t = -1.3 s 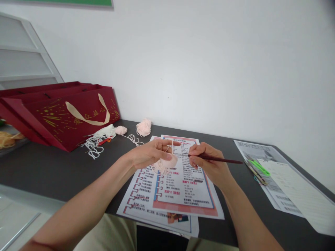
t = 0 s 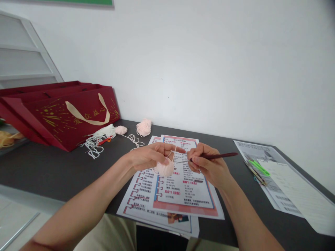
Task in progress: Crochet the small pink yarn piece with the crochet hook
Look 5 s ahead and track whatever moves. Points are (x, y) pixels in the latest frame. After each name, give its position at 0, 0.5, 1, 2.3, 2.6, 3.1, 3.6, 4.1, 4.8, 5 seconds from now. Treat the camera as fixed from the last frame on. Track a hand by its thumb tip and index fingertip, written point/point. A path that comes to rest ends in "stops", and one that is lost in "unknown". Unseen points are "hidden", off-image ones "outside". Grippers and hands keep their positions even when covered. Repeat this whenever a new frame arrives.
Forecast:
dark red crochet hook: (209, 158) (203, 152) (206, 155) (188, 182) (203, 170) (206, 167) (201, 165) (205, 162) (212, 157) (211, 157)
small pink crochet piece: (164, 167) (166, 165) (167, 165) (167, 165) (165, 164) (163, 164) (167, 164) (167, 160) (165, 164) (165, 165)
left hand: (170, 165)/(186, 152) (176, 160)/(186, 141) (179, 159)/(185, 138) (181, 151)/(179, 138) (177, 148)/(172, 129) (175, 149)/(174, 130) (181, 152)/(179, 134) (175, 151)/(180, 139) (170, 157)/(181, 147) (171, 159)/(182, 150)
right hand: (193, 158)/(198, 160) (191, 148)/(196, 154) (190, 152)/(196, 157) (179, 163)/(173, 162) (185, 156)/(185, 160) (186, 159)/(186, 161) (184, 155)/(185, 158) (186, 155)/(187, 156) (192, 159)/(195, 157) (195, 157)/(198, 158)

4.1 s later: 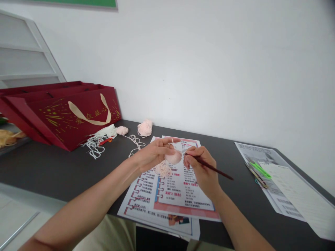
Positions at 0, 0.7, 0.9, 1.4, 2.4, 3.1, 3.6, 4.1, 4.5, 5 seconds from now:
dark red crochet hook: (206, 165) (213, 160) (213, 159) (215, 160) (215, 166) (205, 177) (192, 182) (209, 159) (205, 172) (204, 156)
left hand: (176, 153)/(181, 140) (172, 159)/(183, 149) (173, 161)/(183, 151) (179, 154)/(182, 141) (180, 151)/(181, 139) (178, 150)/(179, 146) (183, 154)/(184, 144) (178, 150)/(178, 135) (177, 151)/(180, 139) (182, 154)/(182, 135)
right hand: (188, 157)/(189, 158) (194, 161)/(196, 159) (196, 159)/(200, 160) (193, 154)/(198, 159) (194, 155)/(196, 162) (187, 161)/(187, 166) (181, 164)/(176, 166) (191, 150)/(195, 160) (186, 160)/(188, 165) (189, 150)/(193, 159)

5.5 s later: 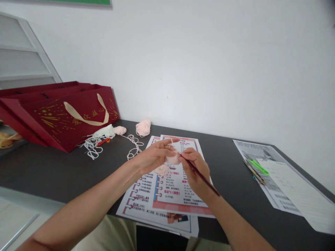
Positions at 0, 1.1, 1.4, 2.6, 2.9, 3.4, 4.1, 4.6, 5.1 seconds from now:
dark red crochet hook: (199, 174) (206, 153) (209, 155) (190, 178) (206, 157) (208, 157) (204, 153) (198, 152) (186, 180)
small pink crochet piece: (169, 162) (166, 164) (163, 165) (165, 166) (163, 166) (163, 166) (162, 165) (164, 163) (165, 165)
left hand: (177, 153)/(180, 140) (173, 157)/(182, 143) (178, 152)/(178, 135) (180, 151)/(176, 134) (176, 148)/(175, 132) (176, 152)/(178, 134) (176, 151)/(178, 134) (177, 151)/(179, 135) (180, 152)/(176, 133)
right hand: (181, 160)/(182, 161) (193, 152)/(198, 155) (191, 149)/(196, 154) (180, 162)/(177, 164) (188, 148)/(191, 156) (188, 150)/(192, 157) (189, 148)/(193, 155) (187, 147)/(193, 153) (178, 162)/(174, 164)

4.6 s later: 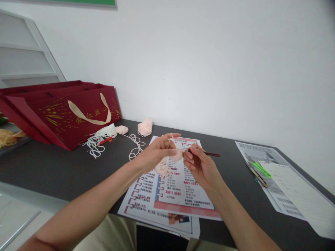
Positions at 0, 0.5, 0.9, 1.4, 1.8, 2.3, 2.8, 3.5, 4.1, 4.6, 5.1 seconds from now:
dark red crochet hook: (200, 153) (189, 180) (206, 163) (212, 159) (210, 156) (213, 160) (196, 180) (206, 168) (202, 155) (204, 164) (211, 158)
left hand: (180, 152)/(181, 136) (182, 152)/(179, 134) (176, 150)/(180, 138) (171, 155)/(182, 143) (171, 159)/(184, 149) (180, 151)/(180, 136) (179, 150)/(180, 138) (178, 148)/(177, 135) (181, 153)/(182, 138) (180, 152)/(183, 141) (172, 154)/(181, 144)
right hand: (190, 148)/(196, 153) (180, 163)/(176, 165) (188, 154)/(189, 156) (191, 157)/(194, 157) (194, 156)/(199, 159) (192, 152)/(195, 158) (182, 163)/(180, 166) (186, 154)/(187, 158) (188, 150)/(191, 156) (186, 155)/(187, 157) (191, 155)/(194, 156)

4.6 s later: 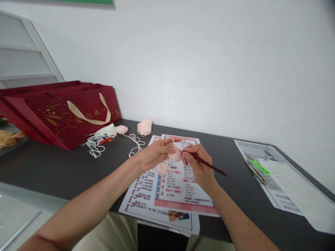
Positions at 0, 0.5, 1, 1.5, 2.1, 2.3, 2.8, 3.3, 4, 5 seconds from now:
dark red crochet hook: (203, 162) (209, 156) (207, 153) (211, 157) (193, 174) (193, 177) (207, 154) (209, 161) (192, 178) (209, 155)
small pink crochet piece: (169, 160) (165, 161) (165, 164) (163, 163) (166, 165) (167, 165) (163, 163) (163, 163) (171, 161) (166, 164)
left hand: (179, 151)/(182, 140) (171, 153)/(180, 143) (173, 157)/(182, 147) (179, 150)/(180, 139) (182, 154)/(183, 143) (182, 152)/(183, 144) (177, 147)/(178, 142) (177, 149)/(180, 137) (181, 152)/(183, 143) (170, 156)/(181, 149)
right hand: (185, 153)/(186, 155) (190, 153)/(193, 154) (194, 151)/(197, 154) (190, 150)/(193, 156) (181, 160)/(178, 162) (181, 161)/(177, 164) (190, 146)/(194, 155) (189, 153)/(192, 157) (181, 161)/(178, 163) (193, 154)/(198, 155)

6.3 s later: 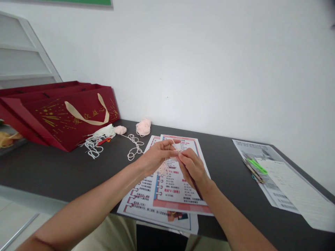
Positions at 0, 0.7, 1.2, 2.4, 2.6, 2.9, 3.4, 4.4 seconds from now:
dark red crochet hook: (191, 176) (206, 152) (200, 154) (209, 155) (207, 153) (207, 151) (210, 160) (198, 169)
left hand: (181, 152)/(182, 142) (176, 148)/(178, 137) (179, 151)/(180, 136) (168, 154)/(179, 147) (171, 157)/(181, 149) (176, 153)/(181, 142) (177, 150)/(178, 146) (178, 148)/(179, 136)
right hand: (180, 162)/(174, 162) (189, 146)/(193, 154) (185, 148)/(187, 154) (191, 155)/(194, 155) (194, 153)/(199, 155) (192, 148)/(197, 152) (189, 151)/(192, 157) (183, 157)/(182, 159)

